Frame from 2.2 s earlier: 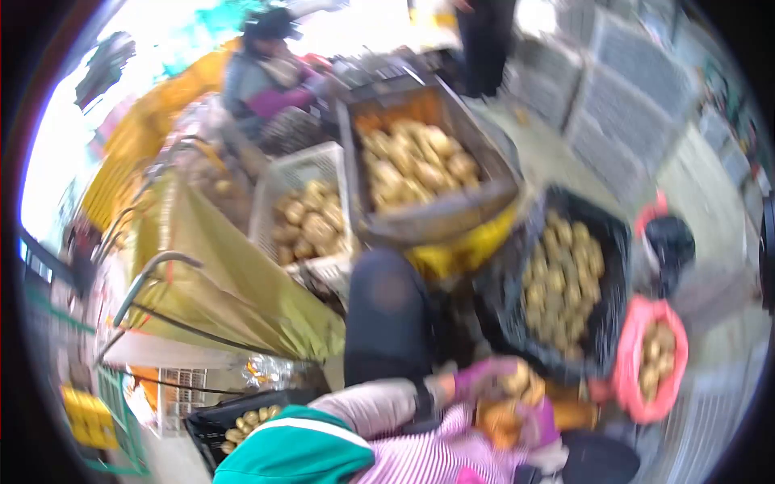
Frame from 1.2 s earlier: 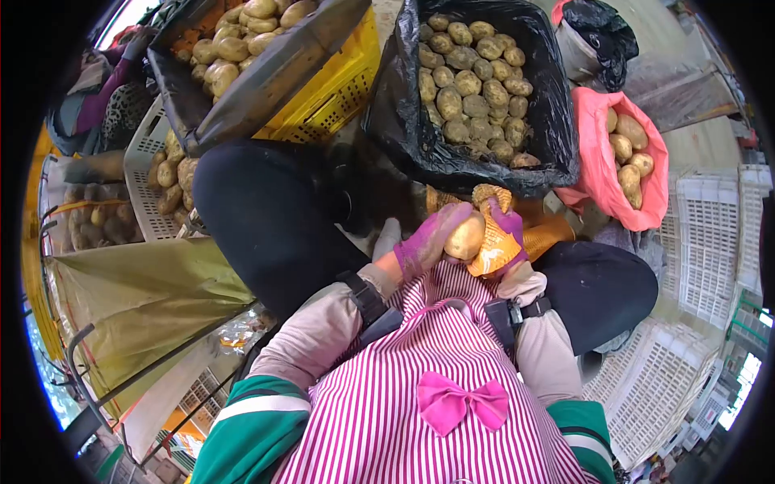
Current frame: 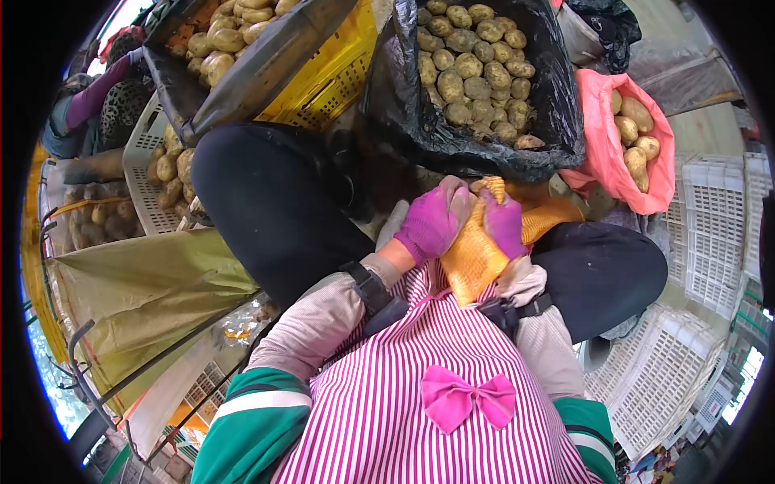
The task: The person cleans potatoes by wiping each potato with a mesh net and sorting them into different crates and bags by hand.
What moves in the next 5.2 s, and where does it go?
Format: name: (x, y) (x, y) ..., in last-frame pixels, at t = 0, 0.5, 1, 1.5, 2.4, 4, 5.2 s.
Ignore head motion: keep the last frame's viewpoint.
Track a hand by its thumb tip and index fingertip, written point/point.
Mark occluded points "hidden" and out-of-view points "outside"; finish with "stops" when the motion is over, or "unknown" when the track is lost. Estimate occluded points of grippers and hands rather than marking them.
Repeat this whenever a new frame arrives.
orange mesh net: (476, 248) (469, 252) (459, 257) (470, 254) (486, 253) (472, 275) (466, 268)
left hand: (460, 189)/(457, 191) (451, 216)/(461, 189) (454, 189)/(456, 191) (446, 189)/(465, 188) (469, 194)/(477, 197) (471, 203)/(471, 188) (470, 204)/(470, 188)
right hand: (479, 194)/(473, 190) (479, 195)/(475, 183) (463, 194)/(464, 184) (472, 191)/(470, 183) (495, 180)/(479, 188) (487, 194)/(472, 182) (472, 205)/(478, 179)

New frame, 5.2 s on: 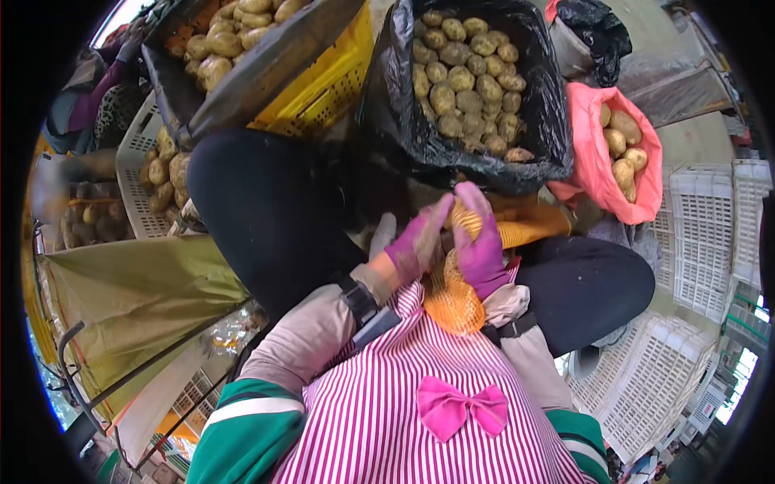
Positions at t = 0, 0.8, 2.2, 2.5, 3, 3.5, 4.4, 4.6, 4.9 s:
pale round potato: (458, 218) (469, 213) (469, 221) (466, 219) (464, 224) (185, 11) hidden hidden hidden
orange mesh net: (457, 278) (464, 276) (463, 277) (460, 278) (458, 277) (442, 245) (437, 240) (428, 224) (452, 226)
left hand: (462, 216)/(461, 200) (473, 234)/(466, 190) (462, 220)/(458, 204) (468, 241)/(462, 196) (469, 247)/(465, 199) (187, 19)/(210, 7) (448, 216)/(447, 216) (444, 196)/(455, 200) (457, 194)/(464, 201)
right hand: (463, 216)/(470, 192) (492, 210)/(482, 193) (495, 210)/(485, 198) (482, 211)/(479, 194) (486, 205)/(475, 209) (462, 215)/(458, 204) (442, 236)/(451, 204) (435, 230)/(439, 203) (438, 223)/(443, 208)

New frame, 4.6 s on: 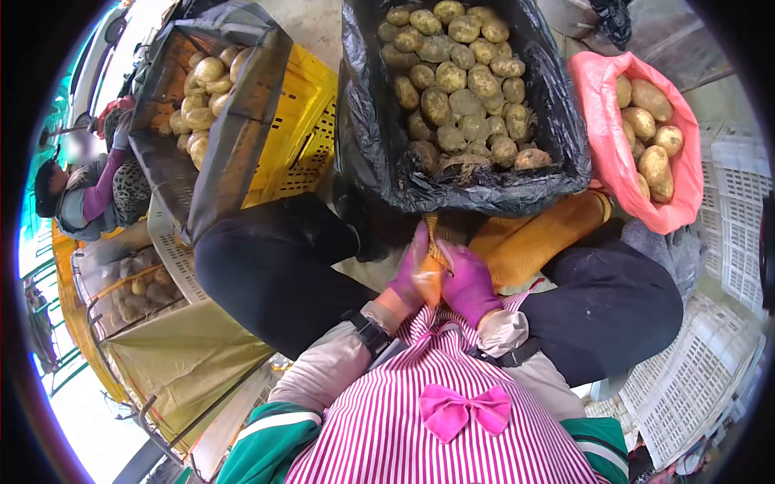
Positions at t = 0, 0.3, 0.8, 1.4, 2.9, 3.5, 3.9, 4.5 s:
oval yellow-brown potato: hidden hidden hidden hidden (418, 25) (392, 246) hidden hidden
orange mesh net: (430, 266) (458, 261) (456, 268) (441, 306) (423, 261) (456, 275) (433, 270) (438, 250)
left hand: (439, 238)/(455, 235) (452, 235)/(467, 232) (455, 229)/(453, 188) (451, 264)/(460, 245) (414, 42)/(406, 29) (359, 234)/(397, 220) (404, 249)/(441, 245) (434, 240)/(443, 229)
right hand: (440, 268)/(442, 238) (446, 254)/(452, 234) (445, 246)/(446, 235) (434, 280)/(441, 279) (431, 262)/(440, 262) (471, 257)/(473, 241) (430, 273)/(429, 250) (455, 245)/(454, 229)

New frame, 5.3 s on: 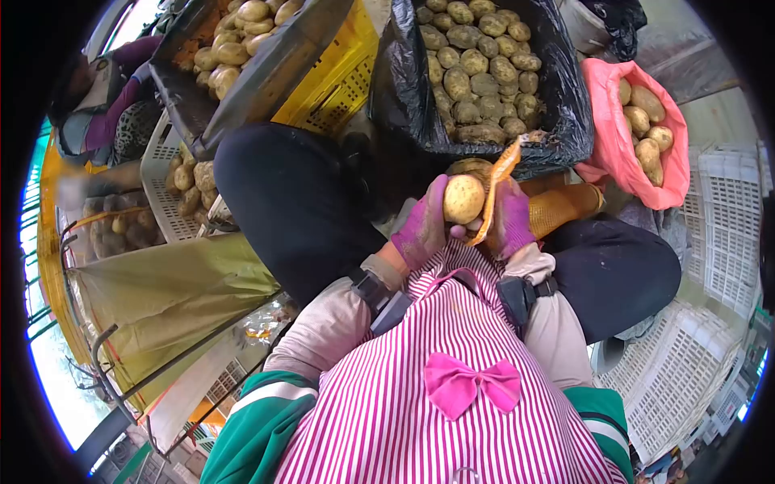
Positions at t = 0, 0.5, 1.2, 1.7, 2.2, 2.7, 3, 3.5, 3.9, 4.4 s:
oval yellow-brown potato: (463, 198) (460, 205) (461, 201) (462, 198) (467, 203) (468, 219) (452, 201) (463, 216) (420, 179) hidden
orange mesh net: (492, 188) (479, 193) (444, 213) (490, 196) (483, 205) (480, 218) (481, 213) (466, 238) (468, 225) (450, 215)
left hand: (458, 215)/(451, 181) (474, 230)/(467, 186) (468, 233)/(472, 201) (462, 200)/(470, 191) (450, 189)/(466, 181) (465, 225)/(470, 198) (429, 176)/(471, 190) (460, 196)/(475, 207) (434, 180)/(430, 156) unknown
right hand: (501, 181)/(486, 178) (491, 187)/(479, 182) (446, 218)/(462, 185) (501, 191)/(499, 184) (491, 186)/(483, 180) (489, 186)/(480, 186) (500, 186)/(487, 182) (468, 209)/(467, 190) (481, 190)/(472, 183) (449, 186)/(447, 174)

